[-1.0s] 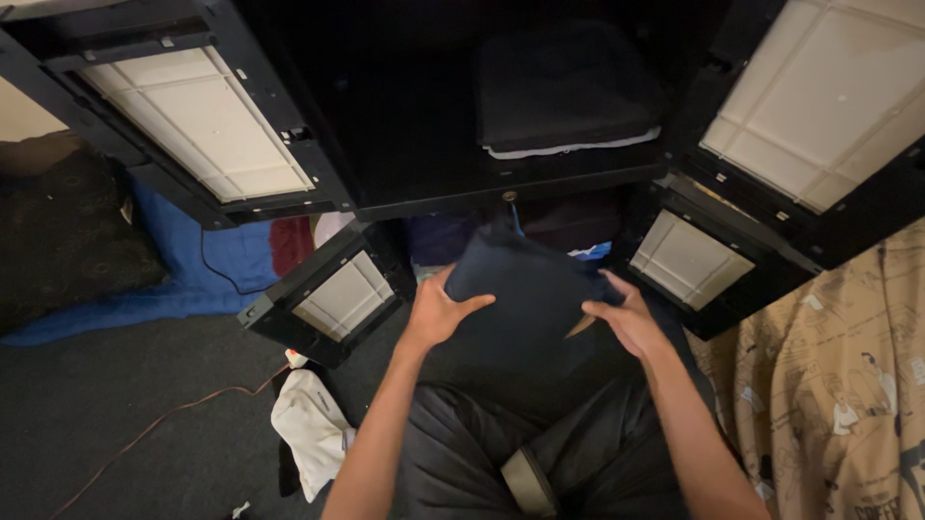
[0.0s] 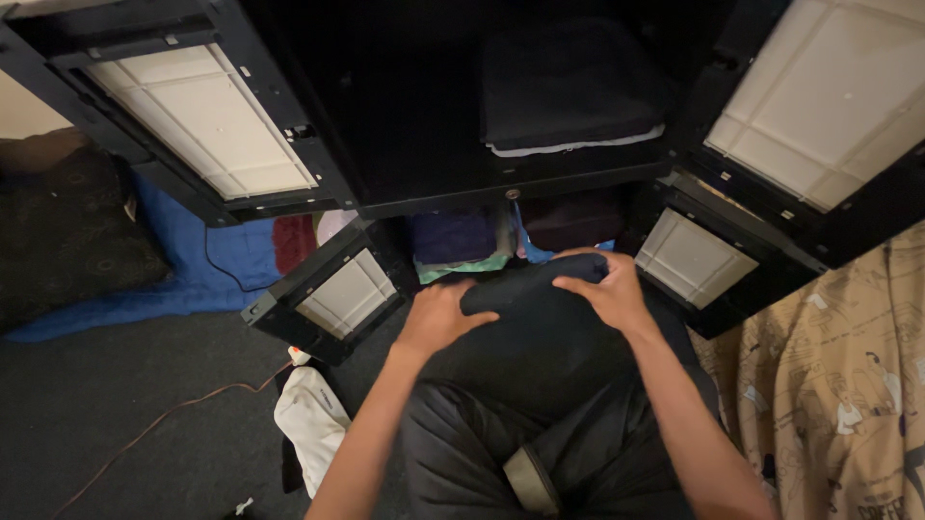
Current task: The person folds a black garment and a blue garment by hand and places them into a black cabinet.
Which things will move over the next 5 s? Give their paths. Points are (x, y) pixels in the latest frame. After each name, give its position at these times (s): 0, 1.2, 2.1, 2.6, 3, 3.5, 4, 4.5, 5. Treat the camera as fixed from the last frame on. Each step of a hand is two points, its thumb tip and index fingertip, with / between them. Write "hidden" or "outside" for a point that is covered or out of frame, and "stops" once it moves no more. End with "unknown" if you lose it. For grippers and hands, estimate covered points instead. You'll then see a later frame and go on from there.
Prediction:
dark blue jeans with tan patch: (535, 318) (530, 304) (511, 283) (503, 276) (538, 279) (500, 296) (517, 303) (521, 290) (500, 303)
left hand: (496, 317)/(477, 282) (480, 273)/(468, 266) (432, 241)/(444, 256) (431, 244)/(414, 244) (566, 336)/(506, 272) (469, 295)/(489, 286) (459, 287)/(445, 311) (425, 282)/(439, 291) (476, 279)/(479, 269)
right hand: (555, 283)/(558, 263) (579, 259)/(586, 248) (557, 301)/(576, 289) (559, 301)/(560, 287) (547, 282)/(541, 279) (504, 366)/(507, 286) (576, 295)/(568, 282) (635, 263)/(644, 245) (509, 318)/(503, 288)

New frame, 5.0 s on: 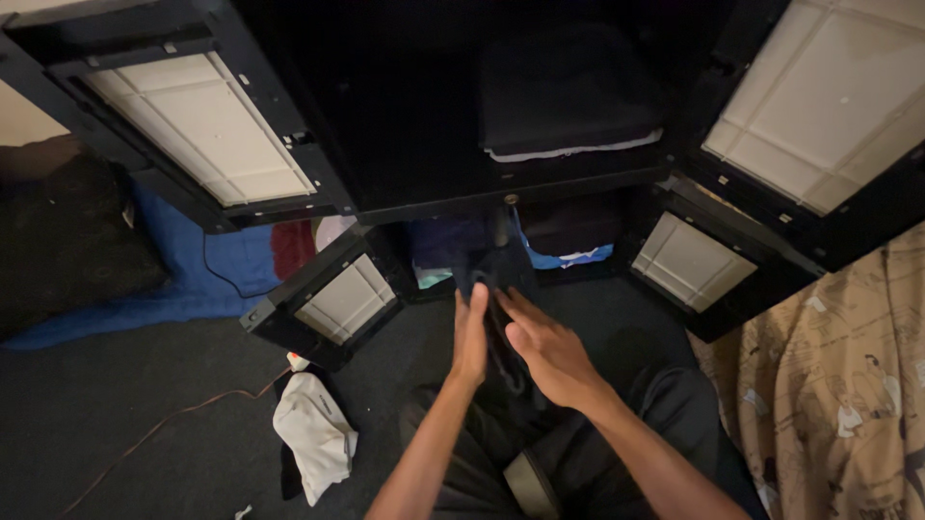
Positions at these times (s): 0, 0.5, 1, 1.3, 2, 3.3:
dark blue jeans with tan patch: (500, 311) (499, 308) (498, 317) (493, 312) (541, 334) (523, 335)
left hand: (476, 286)/(479, 275) (479, 295)/(482, 284) (487, 294)/(491, 282) (470, 283)/(473, 271) (546, 334)/(524, 300) (557, 263)/(528, 257)
right hand: (510, 327)/(503, 296) (525, 364)/(522, 306) (503, 283)/(514, 231) (537, 360)/(537, 338) (556, 342)/(562, 314) (537, 342)/(544, 320)

